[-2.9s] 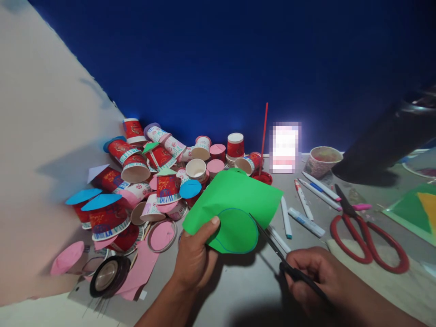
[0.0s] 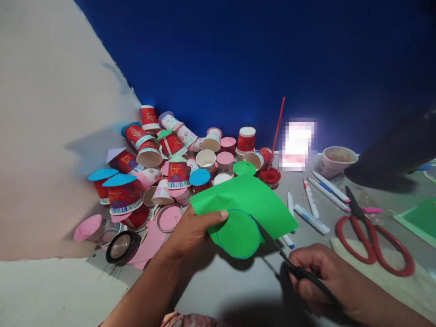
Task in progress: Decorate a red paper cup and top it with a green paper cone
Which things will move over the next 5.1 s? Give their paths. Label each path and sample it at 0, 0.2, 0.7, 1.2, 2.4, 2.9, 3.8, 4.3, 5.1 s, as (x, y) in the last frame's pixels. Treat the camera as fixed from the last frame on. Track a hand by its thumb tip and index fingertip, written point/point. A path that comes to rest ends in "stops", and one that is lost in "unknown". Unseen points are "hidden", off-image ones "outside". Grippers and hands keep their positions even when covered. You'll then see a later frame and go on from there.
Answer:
black-handled scissors: (289, 263) (287, 263) (287, 264) (288, 268) (288, 272) (289, 275) (289, 260) stops
green paper sheet: (248, 198) (249, 200) (246, 202) (248, 208) (250, 216) (250, 217) (259, 198) (257, 193) (257, 193)
green paper circle: (238, 234) (237, 236) (236, 240) (234, 243) (231, 248) (233, 251) (239, 229) stops
left hand: (233, 211)/(231, 191) (232, 213)/(231, 196) (234, 216)/(235, 204) (235, 222)/(237, 211) (236, 230)/(244, 217) (237, 234)/(247, 221) (238, 220)/(240, 211) (243, 212)/(240, 215) (238, 210)/(237, 216)
right hand: (291, 288)/(299, 297) (288, 296)/(301, 298) (284, 296)/(304, 298) (286, 297)/(307, 298) (287, 302)/(308, 303) (286, 306)/(311, 303) (291, 287)/(297, 289) stops

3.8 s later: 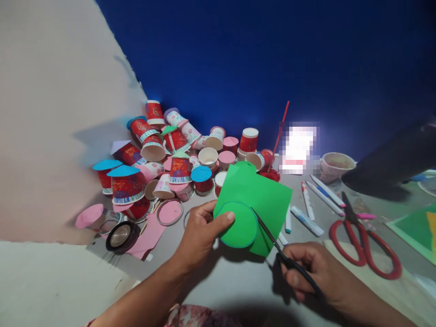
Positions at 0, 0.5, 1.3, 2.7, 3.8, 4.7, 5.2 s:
black-handled scissors: (283, 256) (283, 257) (284, 259) (282, 260) (283, 266) (283, 268) (283, 271)
green paper sheet: (258, 196) (256, 191) (255, 192) (255, 198) (255, 205) (252, 210) (255, 216)
green paper circle: (237, 224) (236, 225) (235, 225) (236, 233) (233, 240) (230, 243) (229, 246)
left hand: (236, 215)/(238, 208) (241, 208)/(239, 212) (237, 207)/(235, 212) (242, 214)/(238, 219) (241, 223)/(240, 227) (240, 228)/(236, 234) (240, 235)/(236, 238)
right hand: (283, 279)/(289, 284) (281, 275)/(290, 285) (281, 278)/(289, 285) (281, 279)/(291, 288) (276, 292)/(292, 294) (278, 297)/(293, 296) (280, 301)/(295, 302)

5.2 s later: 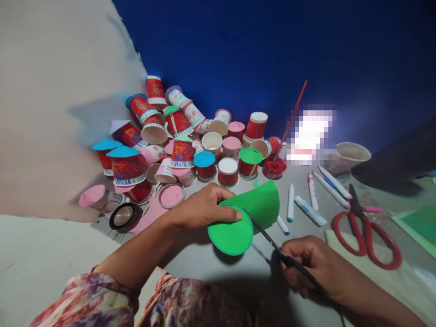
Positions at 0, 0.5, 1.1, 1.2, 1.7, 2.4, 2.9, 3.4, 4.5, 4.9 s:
green paper sheet: (260, 202) (261, 207) (263, 214) (263, 216) (267, 222) (271, 220) (272, 221) (277, 226) (281, 229) (282, 231)
left hand: (242, 219)/(238, 222) (243, 224)/(239, 226) (243, 231)/(235, 230) (243, 231)/(235, 230) (244, 231)/(237, 232) (244, 209)/(235, 224) (243, 209)/(235, 224) (245, 213)/(237, 225) (251, 211)/(249, 220) (253, 213)/(250, 222)
right hand: (277, 281)/(292, 283) (275, 280)/(290, 284) (281, 279)/(291, 288) (282, 282)/(291, 290) (276, 280)/(289, 287) (276, 278)/(288, 278) (274, 275)/(286, 279) (278, 275)/(291, 282) (289, 272)/(294, 285) (286, 272)/(292, 283)

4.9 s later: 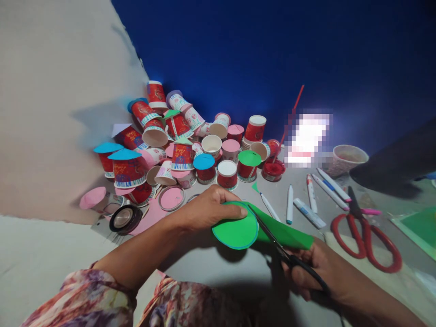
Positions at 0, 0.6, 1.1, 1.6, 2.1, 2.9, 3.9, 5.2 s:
green paper sheet: (280, 233) (279, 232) (280, 234) (279, 236) (275, 230) (270, 224) (269, 224) (268, 227)
left hand: (252, 215)/(249, 224) (253, 213)/(249, 223) (252, 215)/(249, 224) (252, 220)/(247, 231) (252, 224)/(246, 236) (253, 225)/(245, 236) (254, 223)/(241, 233) (251, 226)/(243, 239)
right hand: (285, 274)/(291, 285) (283, 277)/(292, 284) (286, 274)/(291, 285) (281, 282)/(290, 285) (282, 282)/(292, 288) (291, 277)/(291, 285) (292, 276)/(288, 284) (288, 283)/(292, 289)

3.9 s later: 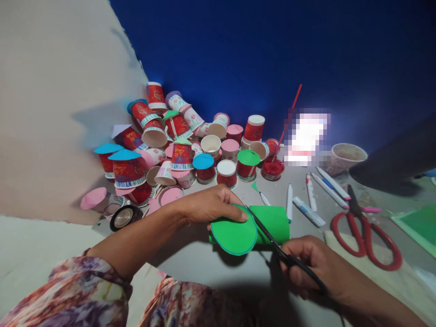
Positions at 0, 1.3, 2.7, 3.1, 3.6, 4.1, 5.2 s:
black-handled scissors: (283, 255) (283, 258) (285, 248) (284, 251) (286, 229) (312, 208) (302, 205)
green paper sheet: (268, 223) (268, 226) (232, 245) stops
green paper circle: (234, 230) (232, 233) (238, 227) (237, 228) (245, 218) (273, 218) (259, 207)
left hand: (252, 221)/(239, 231) (249, 225)/(242, 237) (254, 214)/(243, 225) (254, 216)/(241, 226) (258, 203)/(256, 211) (272, 231)/(283, 235) (268, 212)/(263, 204)
right hand: (289, 273)/(287, 282) (286, 280)/(291, 287) (289, 266)/(287, 275) (287, 270)/(291, 276) (283, 245)/(282, 254) (292, 218)/(285, 216) (280, 216)/(281, 211)

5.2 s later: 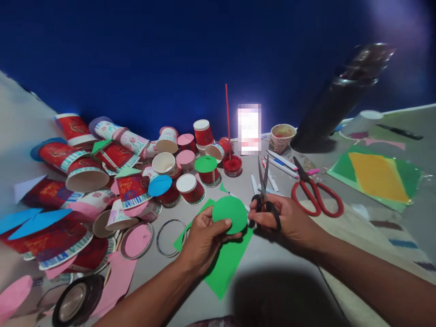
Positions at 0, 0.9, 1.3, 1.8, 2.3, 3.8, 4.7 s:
black-handled scissors: (264, 198) (259, 204) (260, 206) (258, 220) (258, 219) (271, 194) (270, 197)
green paper sheet: (223, 256) (223, 256) (223, 256) (205, 251) (185, 263) (149, 256) (149, 256)
green paper circle: (230, 216) (235, 229) (224, 233) (215, 305) (203, 289) (220, 230) (239, 230)
left hand: (237, 220)/(233, 210) (235, 216)/(229, 221) (230, 222)/(223, 225) (221, 297)/(215, 301) (205, 280)/(198, 286) (223, 218)/(218, 229) (231, 243)/(237, 227)
right hand: (249, 219)/(250, 210) (248, 229)/(252, 219) (251, 216)/(258, 219) (255, 235)/(267, 229) (258, 233)/(268, 227) (278, 202)/(276, 201) (257, 229)/(247, 231)

